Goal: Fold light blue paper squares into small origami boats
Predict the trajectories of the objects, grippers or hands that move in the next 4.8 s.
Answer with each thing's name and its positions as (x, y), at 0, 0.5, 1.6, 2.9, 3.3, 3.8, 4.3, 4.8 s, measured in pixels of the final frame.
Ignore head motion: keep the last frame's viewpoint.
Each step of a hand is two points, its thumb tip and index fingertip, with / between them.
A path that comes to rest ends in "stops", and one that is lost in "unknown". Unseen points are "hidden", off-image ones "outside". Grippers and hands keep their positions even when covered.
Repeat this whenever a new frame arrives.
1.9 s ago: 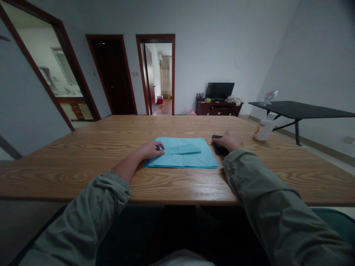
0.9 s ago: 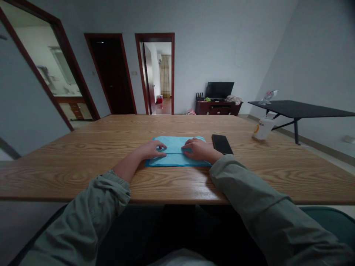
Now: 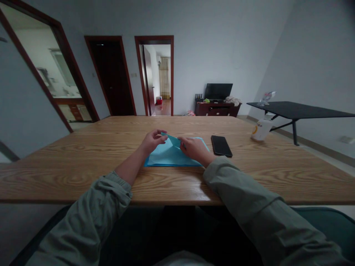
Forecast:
light blue origami paper: (174, 143) (173, 144) (172, 134) (173, 135) (173, 140) (175, 155) stops
left hand: (168, 138)/(167, 134) (166, 134)/(164, 133) (174, 138)/(173, 132) (173, 138)/(172, 131) (162, 135)/(165, 130) (164, 156)/(168, 152) (167, 159)/(171, 157) (169, 164)/(176, 160)
right hand: (182, 145)/(179, 140) (181, 143)/(178, 143) (173, 143)/(173, 131) (175, 139)/(175, 127) (183, 137)/(181, 127) (183, 154)/(178, 145) (185, 158)/(178, 149) (183, 166)/(179, 153)

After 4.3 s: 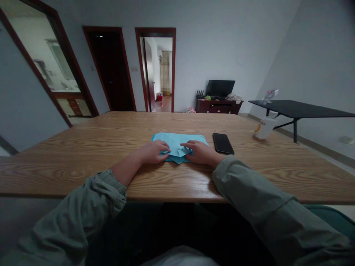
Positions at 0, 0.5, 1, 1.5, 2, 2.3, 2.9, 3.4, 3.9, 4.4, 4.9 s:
light blue origami paper: (177, 153) (178, 153) (178, 154) (176, 152) (177, 154) (177, 152) (172, 135) (172, 129) (178, 135) (178, 139) (180, 134)
left hand: (168, 156)/(172, 153) (170, 161)/(178, 157) (173, 157)/(176, 154) (169, 146)/(173, 145) (174, 150)/(174, 144) (176, 147)/(175, 137) (170, 128)/(168, 127) (166, 126)/(164, 124) (174, 136)/(172, 135) (176, 138)/(175, 133) (174, 134)/(174, 131)
right hand: (186, 156)/(180, 146) (184, 163)/(181, 150) (184, 158)/(180, 152) (183, 147)/(177, 140) (178, 147)/(178, 139) (178, 145)/(179, 142) (185, 130)/(187, 125) (180, 138)/(181, 133) (190, 131)/(180, 126) (182, 137)/(178, 134) (186, 131)/(186, 130)

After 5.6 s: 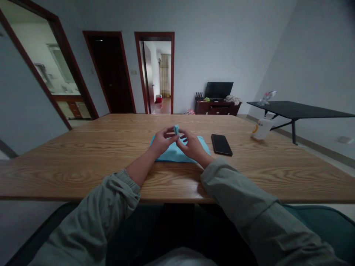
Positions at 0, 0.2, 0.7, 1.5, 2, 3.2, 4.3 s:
light blue origami paper: (176, 133) (176, 133) (178, 137) (178, 137) (176, 136) (175, 147) (174, 149)
left hand: (180, 136)/(177, 128) (180, 138)/(178, 128) (179, 138)/(177, 128) (173, 135)/(176, 129) (176, 137)/(171, 126) (170, 144)/(172, 140) (165, 148)/(170, 149)
right hand: (177, 141)/(176, 130) (178, 141)/(177, 130) (180, 140)/(178, 128) (186, 137)/(180, 130) (182, 135)/(181, 128) (183, 144)/(180, 141) (184, 145)/(179, 148)

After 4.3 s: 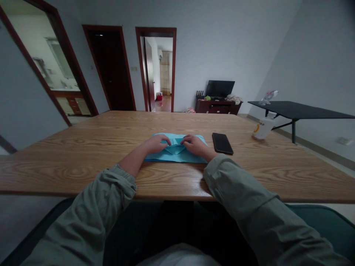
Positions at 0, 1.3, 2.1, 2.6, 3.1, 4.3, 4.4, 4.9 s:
light blue origami paper: (175, 146) (159, 130) (129, 135) stops
light blue origami paper: (178, 157) (178, 157) (178, 157) (178, 157) (178, 157) (180, 146) (180, 146) (184, 145)
left hand: (166, 145)/(171, 146) (156, 132)/(155, 132) (130, 128)/(127, 129) unknown
right hand: (185, 143)/(180, 145) (197, 129)/(197, 123) (211, 139)/(225, 132) (212, 139)/(226, 132) unknown

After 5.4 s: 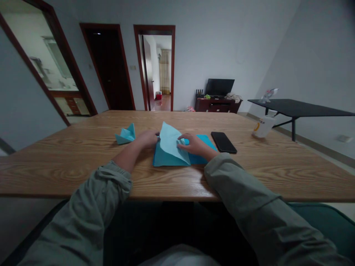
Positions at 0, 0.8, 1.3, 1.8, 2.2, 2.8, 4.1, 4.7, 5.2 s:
light blue origami paper: (172, 147) (173, 150) (175, 147) (173, 137) (171, 135) (177, 148) (178, 149) (172, 137) (176, 133)
left hand: (162, 139)/(162, 138) (167, 147)/(165, 144) (170, 146)/(168, 139) (162, 128)/(155, 119) (163, 132)/(163, 126) (165, 142)/(167, 139) (185, 156)/(181, 143) (163, 121)/(164, 126) (160, 119)/(158, 119)
right hand: (179, 146)/(178, 140) (182, 141)/(184, 140) (182, 139)/(183, 139) (184, 137)/(182, 131) (185, 137)/(182, 132) (188, 141)/(183, 136) (185, 143)/(184, 144) (186, 131)/(188, 127) (190, 130)/(187, 129)

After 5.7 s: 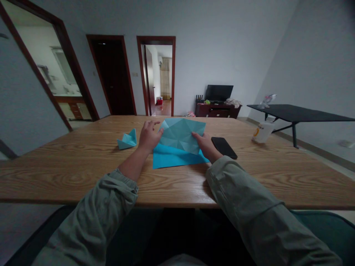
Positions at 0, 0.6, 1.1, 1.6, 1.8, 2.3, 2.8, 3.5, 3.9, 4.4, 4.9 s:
light blue origami paper: (182, 135) (171, 128) (172, 130) (174, 136) (174, 135) (175, 150) (177, 150) (176, 152) stops
left hand: (162, 129)/(160, 123) (181, 138)/(171, 119) (173, 129)/(174, 123) (162, 125)/(167, 126) (159, 127)/(163, 128) (164, 143)/(163, 139) (173, 155)/(175, 150) (174, 159)/(178, 151) (175, 164)/(178, 152) (175, 157)/(177, 154) (163, 151)/(164, 148)
right hand: (193, 132)/(191, 133) (175, 148)/(170, 136) (175, 142)/(177, 127) (195, 128)/(186, 130) (197, 128)/(185, 134) (189, 145)/(188, 145) (185, 153)/(179, 149) (182, 160)/(177, 151) (181, 164)/(177, 152) (181, 157)/(178, 154) (182, 149)/(184, 154)

